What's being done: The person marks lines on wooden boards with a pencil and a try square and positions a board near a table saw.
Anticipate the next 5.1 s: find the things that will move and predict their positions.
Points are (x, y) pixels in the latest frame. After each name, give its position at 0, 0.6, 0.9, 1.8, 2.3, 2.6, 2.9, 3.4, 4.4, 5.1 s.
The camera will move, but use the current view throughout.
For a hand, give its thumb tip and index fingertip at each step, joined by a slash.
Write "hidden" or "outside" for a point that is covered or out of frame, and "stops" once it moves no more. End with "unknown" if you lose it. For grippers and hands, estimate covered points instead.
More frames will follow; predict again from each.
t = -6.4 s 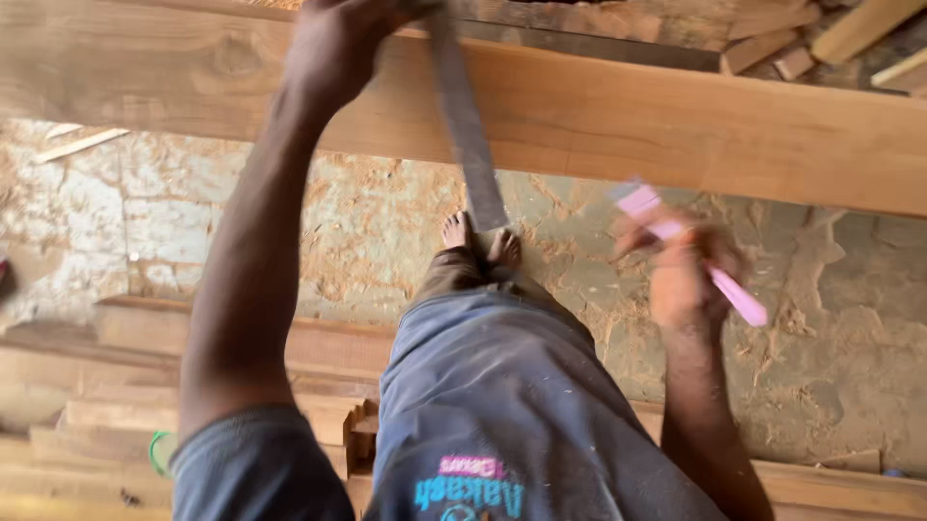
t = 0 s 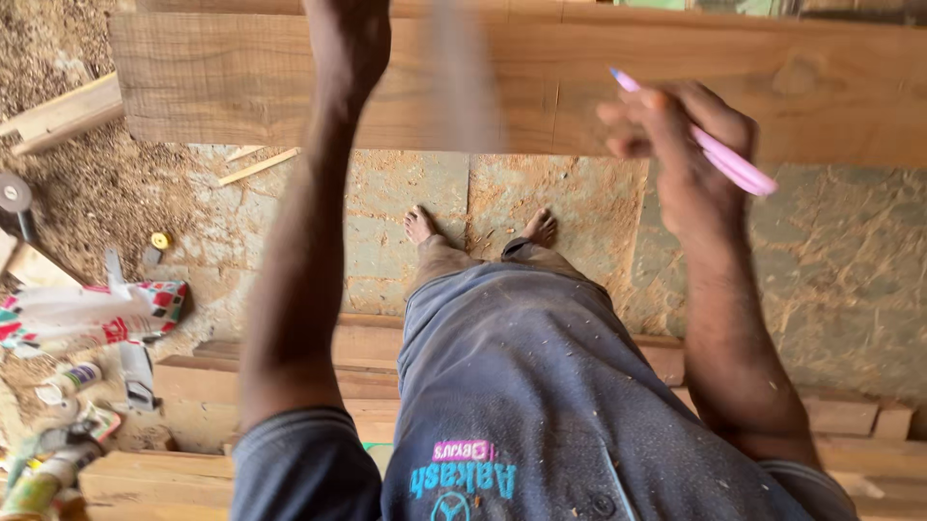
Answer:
dark metal try square: (463, 75) (361, 74) (370, 43) (339, 50) (333, 51) (316, 73) (332, 118) (328, 114) (307, 59) (320, 47)
pink pen: (698, 136) outside outside outside outside outside (285, 30) (263, 25) outside outside
left hand: outside (425, 185)/(424, 161) (284, 215)/(297, 201) (329, 156)/(350, 162) (332, 152)/(348, 142) (330, 152)/(350, 145) (328, 153)/(342, 140) (325, 151)/(342, 144) (325, 153)/(349, 150) (318, 151)/(335, 139)
right hand: (639, 100)/(621, 96) outside outside (388, 17)/outside (369, 9)/outside (253, 33)/(264, 29) (304, 98)/(308, 76) (277, 80)/(277, 61) outside (365, 14)/outside

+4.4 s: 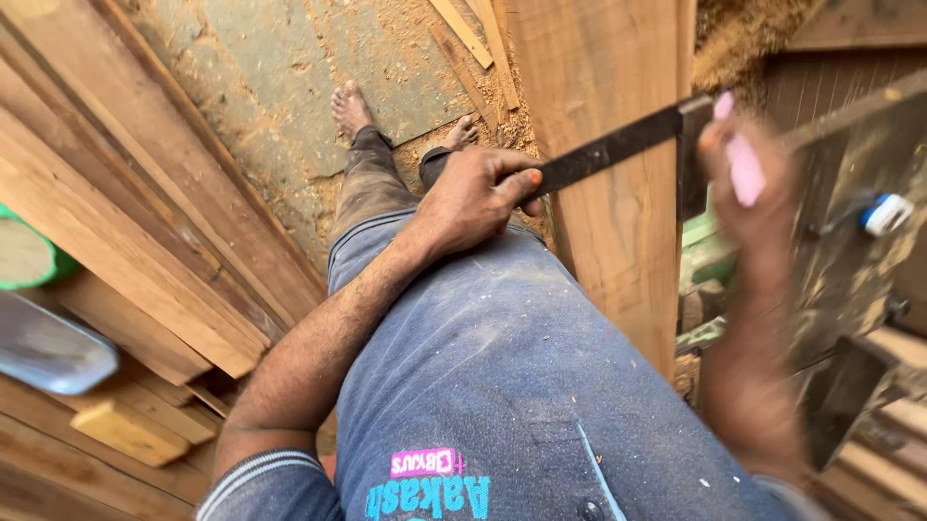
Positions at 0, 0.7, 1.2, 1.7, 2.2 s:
dark metal try square: (634, 139) (632, 126) (632, 128) (630, 126) (605, 139)
pink pen: (739, 152) (715, 178) (716, 182) (784, 119) (703, 58)
left hand: (535, 176)/(539, 188) (533, 166)/(544, 169) stops
right hand: (702, 140)/(718, 117) (669, 164)/(710, 143) (670, 164)/(708, 144) (754, 116)/(749, 109) (618, 85)/(635, 87)

